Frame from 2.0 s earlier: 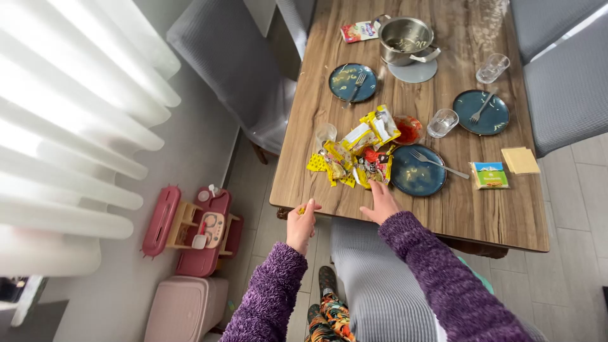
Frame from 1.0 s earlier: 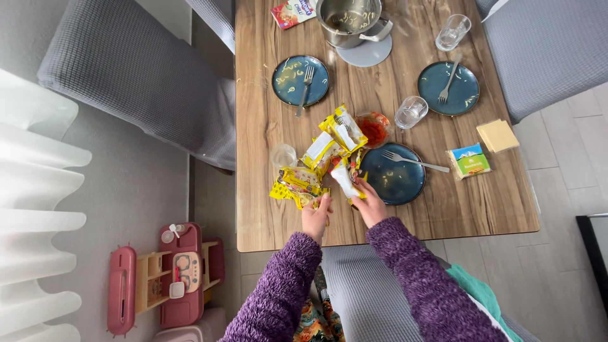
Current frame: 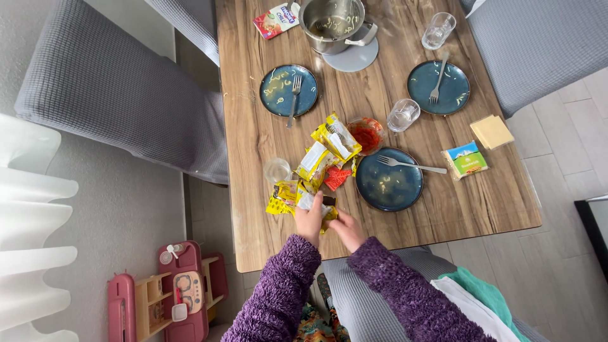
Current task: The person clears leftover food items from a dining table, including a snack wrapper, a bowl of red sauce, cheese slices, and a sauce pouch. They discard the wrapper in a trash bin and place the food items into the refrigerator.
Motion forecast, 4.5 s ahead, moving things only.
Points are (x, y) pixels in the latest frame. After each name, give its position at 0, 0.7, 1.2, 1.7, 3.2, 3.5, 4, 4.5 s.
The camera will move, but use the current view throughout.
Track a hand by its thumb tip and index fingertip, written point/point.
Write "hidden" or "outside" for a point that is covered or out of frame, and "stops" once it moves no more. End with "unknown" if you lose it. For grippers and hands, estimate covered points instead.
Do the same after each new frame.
yellow snack wrappers: (313, 199) (311, 197) (309, 197) (309, 200) (301, 185) (297, 183) (297, 184) (300, 177)
left hand: (326, 192)/(316, 194) (330, 200)/(308, 189) (334, 203)/(312, 196) (338, 205)/(314, 203) (309, 182)/(299, 184) (306, 185)/(297, 186) (301, 186)/(292, 188) (312, 185)/(278, 165)
right hand: (323, 225)/(322, 211) (328, 184)/(350, 158) (329, 188)/(332, 174) (334, 196)/(332, 187) (313, 162)/(322, 139) (300, 167)/(317, 136) (320, 164)/(327, 134) (313, 180)/(331, 145)

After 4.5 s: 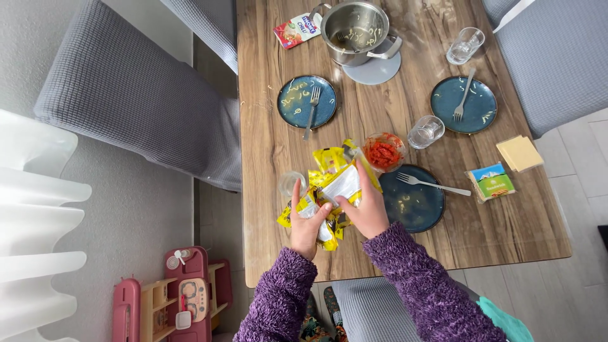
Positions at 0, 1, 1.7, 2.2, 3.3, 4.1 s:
yellow snack wrappers: (325, 195) (283, 228) (298, 223) (303, 225) (275, 238) (271, 250)
left hand: (335, 203)/(298, 178) (273, 224)/(276, 221) (298, 227)/(281, 215) (311, 225)/(305, 223) (281, 229)/(270, 226) (277, 242)/(268, 237)
right hand: (337, 197)/(356, 161) (293, 244)/(280, 223) (315, 209)/(331, 201) (312, 215)/(311, 206) (275, 244)/(286, 217) (319, 246)/(321, 241)

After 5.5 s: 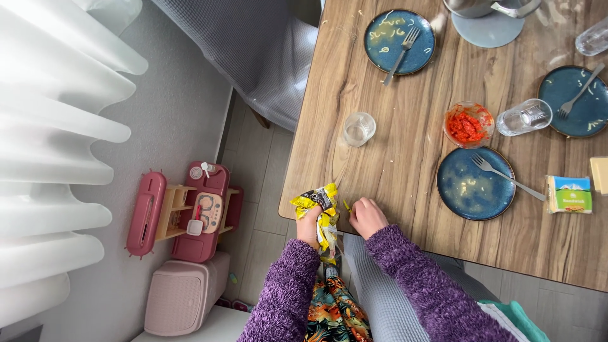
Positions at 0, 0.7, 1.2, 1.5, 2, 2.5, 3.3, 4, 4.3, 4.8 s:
yellow snack wrappers: (320, 211) (259, 234) (181, 288) (163, 312) (155, 318) (168, 304) (179, 304) outside (142, 323) (176, 319)
pink trash bin lid: (177, 298) (177, 298) (177, 298) (177, 298) (177, 298) (177, 298) (177, 298) (196, 290) (213, 279) (196, 277)
left hand: (328, 205)/(317, 198) (264, 231)/(255, 221) (184, 281)/(175, 281) (159, 310)/(158, 322) (153, 312)/(151, 322) (172, 301)/(162, 308) (183, 304)/(175, 305) outside (145, 322)/(132, 330) (180, 294)/(176, 294)
right hand: (352, 215)/(357, 212) (273, 227)/(270, 218) (210, 274)/(212, 273) (189, 307)/(193, 304) (163, 319)/(164, 310) (168, 304)/(180, 299) (187, 281)/(182, 268) (202, 269)/(198, 258) (220, 260)/(216, 249) (205, 257)/(202, 249)

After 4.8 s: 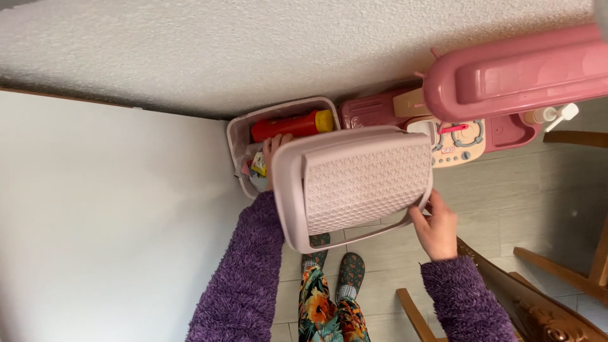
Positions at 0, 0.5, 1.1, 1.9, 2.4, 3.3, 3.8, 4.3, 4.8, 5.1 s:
pink trash bin lid: (353, 186) (319, 162) (319, 155) (304, 148) (298, 150) (293, 151) (317, 157) stops
left hand: (296, 151)/(294, 145) (297, 153)/(290, 139) (282, 194)/(256, 176) (285, 200)/(227, 176) (245, 201)/(243, 195) (265, 195)/(249, 193) (327, 224)/(323, 213) (486, 304)/(493, 298) outside outside
right hand: (414, 207)/(423, 188) (390, 169)/(397, 149) (388, 167)/(395, 147) (363, 162)/(373, 147) (351, 164)/(364, 149) (346, 180)/(358, 160) (393, 225)/(392, 212) (551, 332)/(529, 313) outside outside

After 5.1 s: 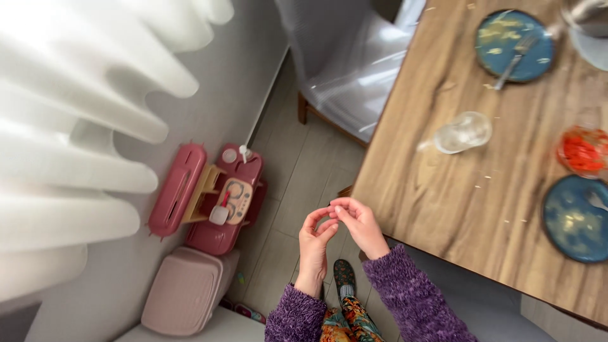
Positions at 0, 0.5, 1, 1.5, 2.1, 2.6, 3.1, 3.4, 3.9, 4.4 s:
glass bowl of red sauce: (583, 151) (583, 151) (583, 151) (583, 151) (587, 146) (579, 191) (600, 336) outside outside outside
left hand: (340, 225)/(327, 207) (446, 217)/(443, 206) (519, 225)/(519, 221) (547, 229)/(546, 226) (553, 236)/(553, 234) (583, 298)/(561, 262) outside outside outside outside
right hand: (337, 208)/(330, 203) (482, 157)/(472, 151) outside/(599, 174) (601, 176)/(589, 173) (597, 171)/(592, 169) outside/(598, 225) outside outside outside outside

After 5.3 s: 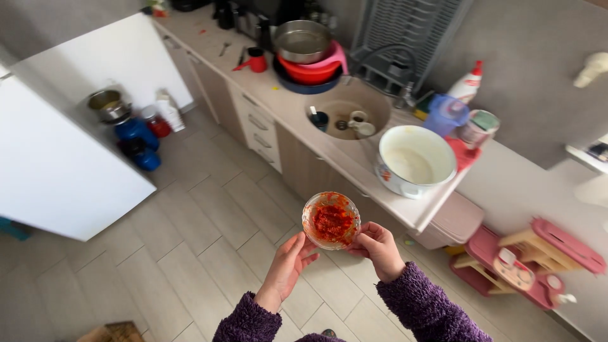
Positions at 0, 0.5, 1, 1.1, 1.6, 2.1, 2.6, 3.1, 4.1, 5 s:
glass bowl of red sauce: (332, 220) (203, 216) (67, 238) (41, 247) outside outside outside outside outside outside
white lower refrigerator door: (62, 166) (62, 166) (62, 166) (62, 166) (62, 166) (62, 166) (62, 166) (62, 166) outside outside
left hand: (304, 234)/(317, 230) (188, 242)/(191, 213) (52, 263)/(64, 240) (23, 272)/(40, 247) outside outside outside outside outside outside
right hand: (355, 237)/(357, 236) (238, 229)/(241, 227) (110, 245)/(117, 243) (86, 249)/(97, 246) (4, 248)/(8, 247) outside outside outside outside outside

